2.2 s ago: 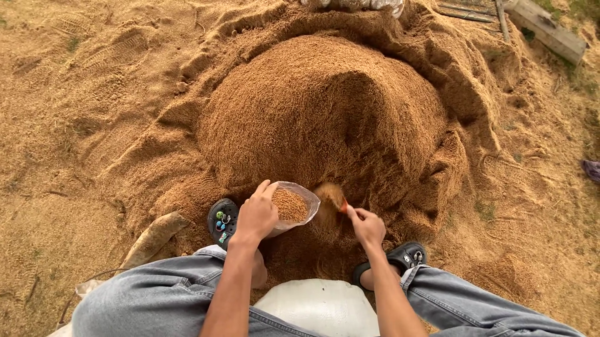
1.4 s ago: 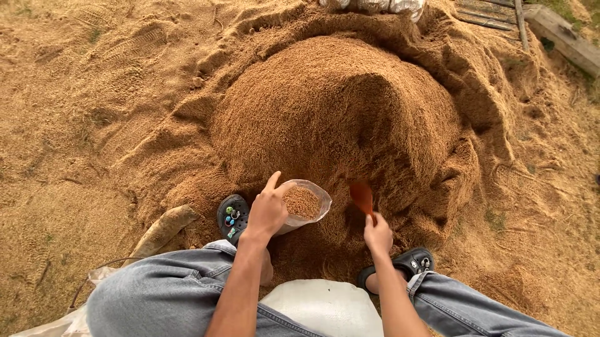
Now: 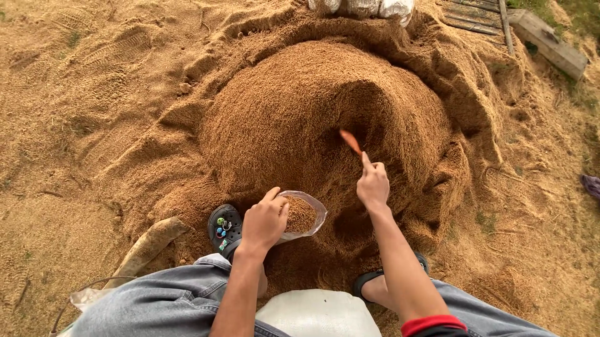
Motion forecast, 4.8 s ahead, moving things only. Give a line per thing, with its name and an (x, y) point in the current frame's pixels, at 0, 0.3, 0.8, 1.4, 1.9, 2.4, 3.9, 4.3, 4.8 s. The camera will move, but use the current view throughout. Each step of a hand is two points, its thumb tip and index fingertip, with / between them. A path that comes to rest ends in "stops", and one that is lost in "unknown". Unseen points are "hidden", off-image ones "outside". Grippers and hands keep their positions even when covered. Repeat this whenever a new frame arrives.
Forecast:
orange plastic scoop: (353, 144) (342, 192) (355, 233) (322, 205) (360, 231) (344, 203) (326, 202) (367, 213) (344, 220)
left hand: (284, 206)/(286, 204) (293, 196)/(282, 207) (274, 183)/(270, 203) (257, 206)/(259, 190) (288, 199)/(268, 215) (283, 202)/(270, 215) (276, 202)/(268, 213) stops
right hand: (368, 169)/(363, 155) (359, 215)/(348, 197) (360, 237)/(359, 236) (338, 213)/(338, 215) (368, 243)/(369, 242) (357, 209)/(356, 221) (341, 211)/(340, 210) (374, 233)/(372, 227) (350, 228)/(350, 233)

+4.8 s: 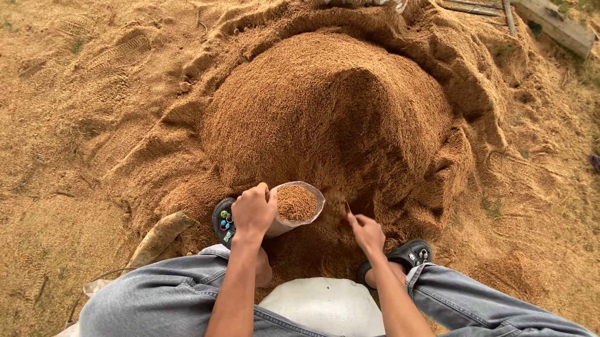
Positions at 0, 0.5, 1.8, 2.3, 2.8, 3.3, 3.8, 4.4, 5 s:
orange plastic scoop: (345, 208) (318, 185) (278, 189) (277, 193) (277, 185) (285, 186) (272, 193) (338, 170) (347, 203)
clear plastic bag of sawdust: (295, 208) (295, 208) (267, 220) (266, 219) (260, 213) (260, 212) (261, 215) (266, 219) (268, 219)
left hand: (275, 191)/(267, 203) (274, 192)/(266, 203) (242, 232)/(244, 238) (241, 227)/(243, 235) (228, 217)/(235, 230) (228, 221)/(229, 229) (238, 228)/(240, 235) (239, 225)/(236, 237) (245, 209)/(234, 224)
right hand: (350, 215)/(352, 221) (337, 197)/(332, 193) (293, 209)/(296, 214) (289, 210)/(295, 214) (288, 202)/(288, 209) (290, 198)/(291, 210) (284, 210)/(284, 219) (345, 189)/(344, 186) (355, 216)/(354, 212)

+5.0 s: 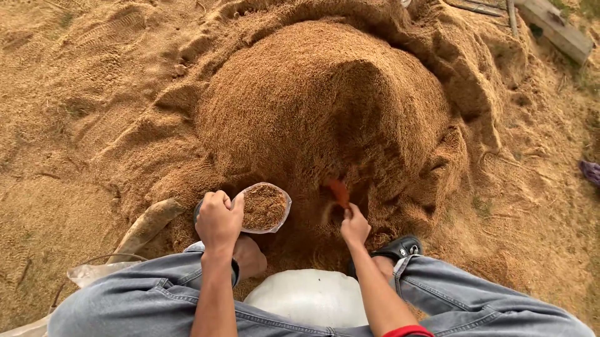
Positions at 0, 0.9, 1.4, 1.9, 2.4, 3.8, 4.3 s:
orange plastic scoop: (341, 197) (284, 190) (347, 209) (320, 185) (300, 168) (332, 180) (318, 204)
right hand: (349, 210)/(348, 205) (296, 186)/(297, 188) (355, 218)/(358, 216) (332, 189)/(334, 191) (314, 183)/(311, 171) (340, 194)/(339, 186) (329, 210)/(332, 212)

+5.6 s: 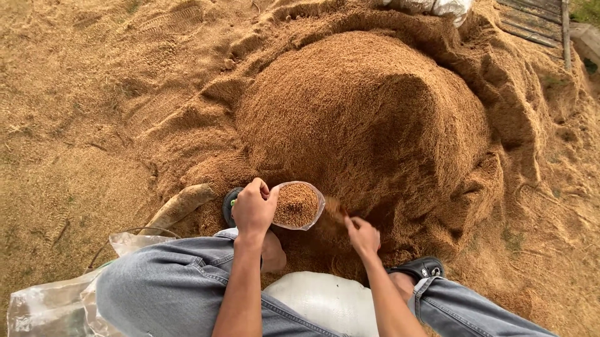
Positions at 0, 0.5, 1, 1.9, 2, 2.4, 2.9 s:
orange plastic scoop: (339, 213) (320, 188) (351, 179) (338, 184) (326, 191) (315, 186) (312, 183)
left hand: (275, 189)/(268, 198) (276, 189)/(268, 198) (279, 194)/(268, 201) (281, 188)/(267, 201) (281, 188)/(267, 201) (276, 206)/(264, 218) (265, 205)/(265, 215)
right hand: (347, 219)/(348, 223) (336, 193)/(335, 189) (357, 191)/(355, 192) (346, 190)/(347, 193) (337, 193)/(339, 191) (315, 203)/(323, 198) (324, 203)/(320, 203)

